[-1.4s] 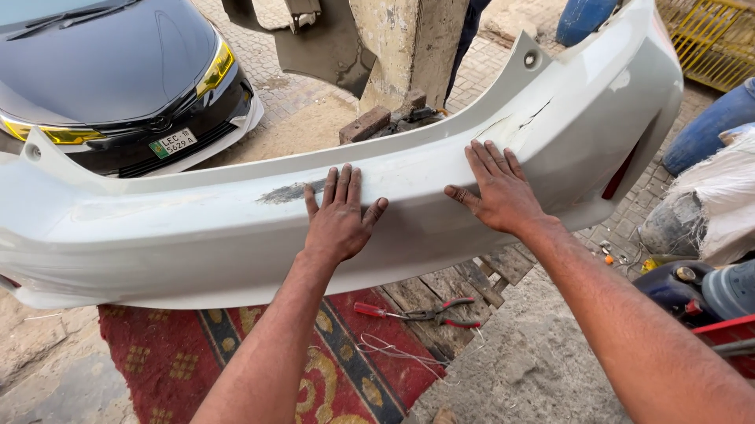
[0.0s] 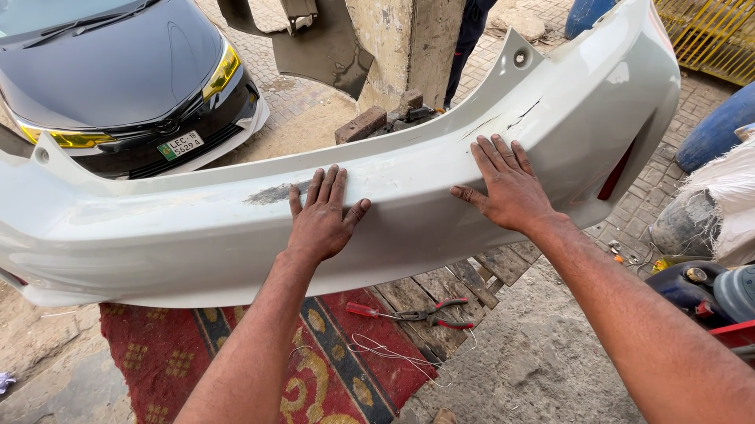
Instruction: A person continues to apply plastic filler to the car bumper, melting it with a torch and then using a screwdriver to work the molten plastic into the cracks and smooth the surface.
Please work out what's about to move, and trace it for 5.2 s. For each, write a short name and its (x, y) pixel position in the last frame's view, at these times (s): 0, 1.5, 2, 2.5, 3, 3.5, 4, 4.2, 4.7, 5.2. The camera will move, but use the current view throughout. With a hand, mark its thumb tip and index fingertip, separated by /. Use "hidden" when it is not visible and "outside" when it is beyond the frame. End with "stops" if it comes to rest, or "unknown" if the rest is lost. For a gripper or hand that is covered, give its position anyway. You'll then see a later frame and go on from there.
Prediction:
left hand: (369, 199)/(344, 174) (391, 212)/(365, 180) (296, 208)/(275, 188) (296, 211)/(274, 190) (297, 214)/(275, 191) (300, 213)/(274, 191) (335, 215)/(308, 186) (331, 217)/(306, 187) (284, 204)/(265, 188) (317, 213)/(290, 189)
right hand: (450, 191)/(473, 149) (446, 200)/(466, 148) (443, 200)/(469, 146) (444, 200)/(469, 147) (444, 202)/(469, 148) (444, 200)/(468, 148) (436, 206)/(469, 145) (435, 206)/(468, 145) unknown

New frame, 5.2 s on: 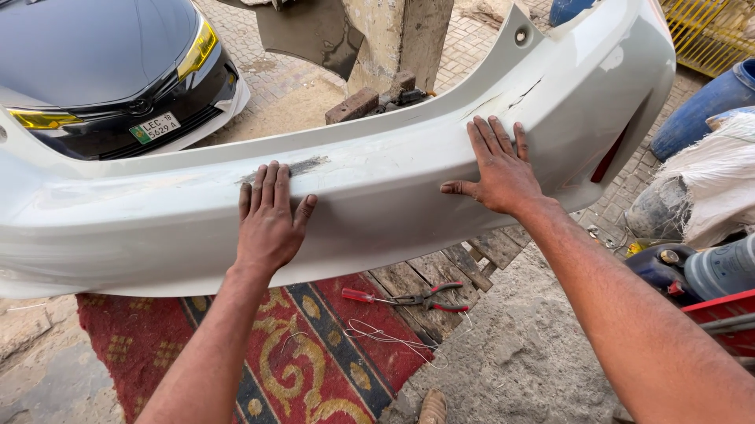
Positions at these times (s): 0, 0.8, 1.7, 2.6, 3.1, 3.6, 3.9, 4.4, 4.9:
left hand: (316, 196)/(286, 171) (343, 191)/(320, 166) (353, 191)/(332, 163) (358, 209)/(326, 161) (360, 210)/(327, 166) (360, 211)/(328, 166) (359, 214)/(327, 169) (264, 193)/(240, 175) (328, 206)/(303, 177)
right hand: (438, 188)/(469, 128) (440, 190)/(470, 129) (440, 191)/(471, 130) (413, 176)/(444, 136) (398, 186)/(421, 140) (397, 180)/(417, 140) (475, 139)/(497, 107) (407, 180)/(426, 136) (405, 183)/(427, 135)

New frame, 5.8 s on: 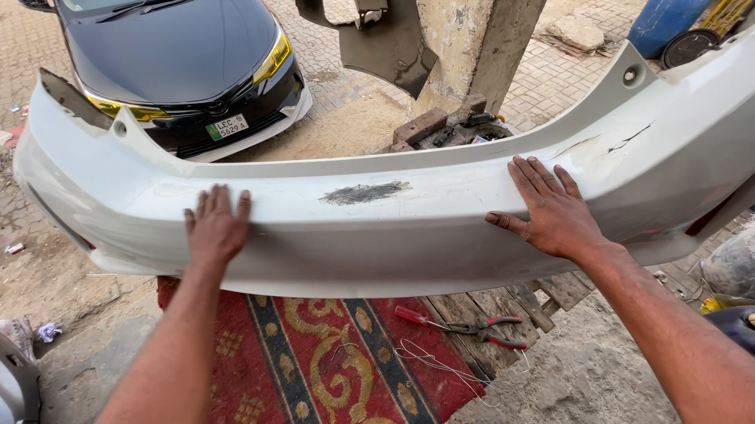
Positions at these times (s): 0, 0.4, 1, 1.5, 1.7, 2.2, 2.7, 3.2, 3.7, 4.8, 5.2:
left hand: (251, 192)/(225, 187) (357, 193)/(327, 178) (389, 213)/(367, 188) (494, 226)/(465, 188) (494, 226)/(463, 186) (493, 222)/(457, 172) (501, 213)/(458, 178) (509, 214)/(462, 183) (512, 179)/(465, 156) (510, 189)/(462, 158) (505, 194)/(462, 157)
right hand: (486, 217)/(510, 169) (487, 215)/(512, 169) (486, 224)/(510, 171) (533, 209)/(552, 163) (617, 167)/(631, 128) (636, 148)/(650, 106) (590, 205)/(596, 155) (658, 144)/(669, 110) (664, 144)/(678, 111) (499, 321)/(496, 306) (488, 338)/(471, 315)

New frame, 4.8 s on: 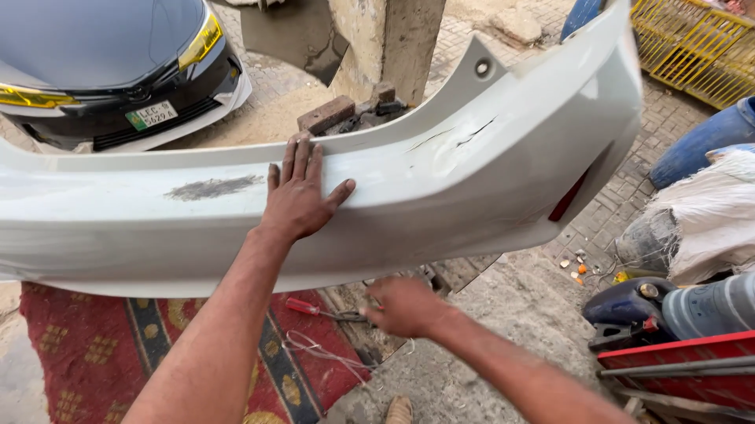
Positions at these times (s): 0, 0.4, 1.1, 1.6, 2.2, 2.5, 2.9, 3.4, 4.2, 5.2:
white car bumper: (283, 216) (283, 216) (280, 219) (288, 238) (271, 262) (293, 293) (303, 302) (314, 267) (300, 281) (286, 306)
bunch of red-handled pliers, screwdriver and wire: (348, 317) (348, 317) (313, 320) (316, 319) (378, 191) (337, 251) (335, 269) (335, 230) (316, 312) (594, 294)
left hand: (355, 179)/(318, 148) (349, 185)/(317, 147) (349, 186)/(319, 150) (361, 216)/(325, 167) (279, 257)/(250, 203) (274, 293)/(254, 277) (233, 324)/(213, 290) (209, 259)/(205, 253) (196, 318)/(210, 311) (411, 353)/(387, 339)
right hand: (367, 311)/(369, 295) (385, 326)/(370, 304) (329, 335)/(329, 317) (330, 343)/(325, 325) (397, 212)/(385, 203) (373, 267)/(362, 264) (361, 291)/(360, 280) (355, 251)/(350, 251) (320, 334)/(319, 322) (574, 328)/(586, 291)

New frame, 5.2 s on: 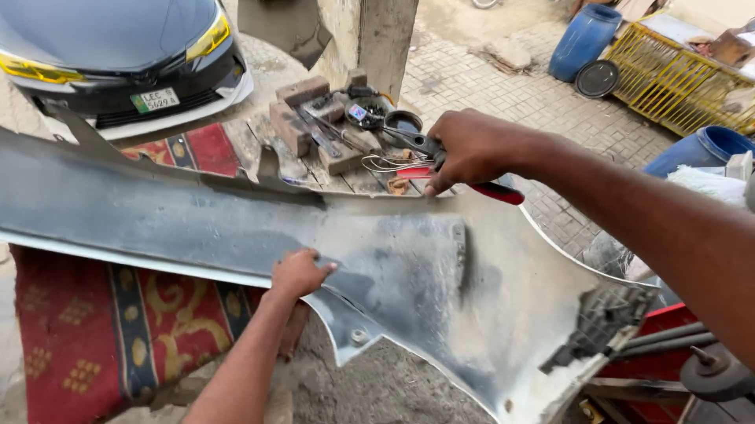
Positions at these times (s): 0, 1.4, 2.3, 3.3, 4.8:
white car bumper: (236, 230) (228, 208) (253, 200) (254, 179) (264, 198)
bunch of red-handled pliers, screwdriver and wire: (434, 158) (396, 166) (333, 148) (298, 162) (322, 167)
left hand: (333, 263)/(318, 257) (278, 271)/(266, 282) (301, 302)/(278, 310) (304, 301)/(278, 316) (275, 308)/(268, 301)
right hand: (425, 190)/(441, 169) (406, 185)/(401, 174) (353, 164)/(348, 152) (310, 170)/(307, 159) (347, 281)/(308, 280)

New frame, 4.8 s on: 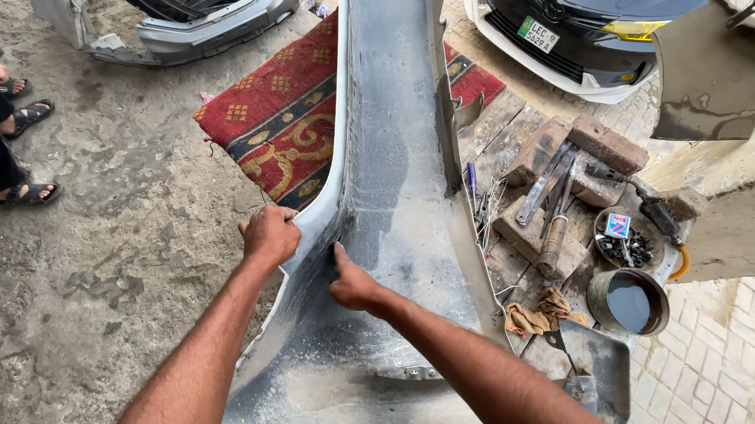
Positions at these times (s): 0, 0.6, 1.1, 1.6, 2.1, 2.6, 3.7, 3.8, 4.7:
white car bumper: (395, 165) (398, 164) (398, 157) (441, 165) (441, 165) (441, 165) (395, 159) (391, 165) (387, 159)
black gas torch with yellow hose: (652, 207) (652, 207) (652, 207) (652, 207) (655, 210) (649, 214) (475, 240) (460, 242) (461, 242)
left hand: (290, 225)/(301, 216) (331, 250)/(299, 218) (331, 249)/(296, 205) (464, 248)/(456, 209) (489, 258)/(475, 219) (483, 255)/(475, 218) (302, 227)/(278, 208) (299, 230)/(291, 219) (280, 217)/(278, 218)
right hand: (340, 289)/(337, 246) (373, 262)/(362, 243) (444, 231)/(441, 222) (609, 221)/(610, 220) (663, 232)/(673, 211) (659, 227)/(659, 210) (477, 260)/(479, 235) (460, 259)/(459, 239) (456, 261)/(457, 243)

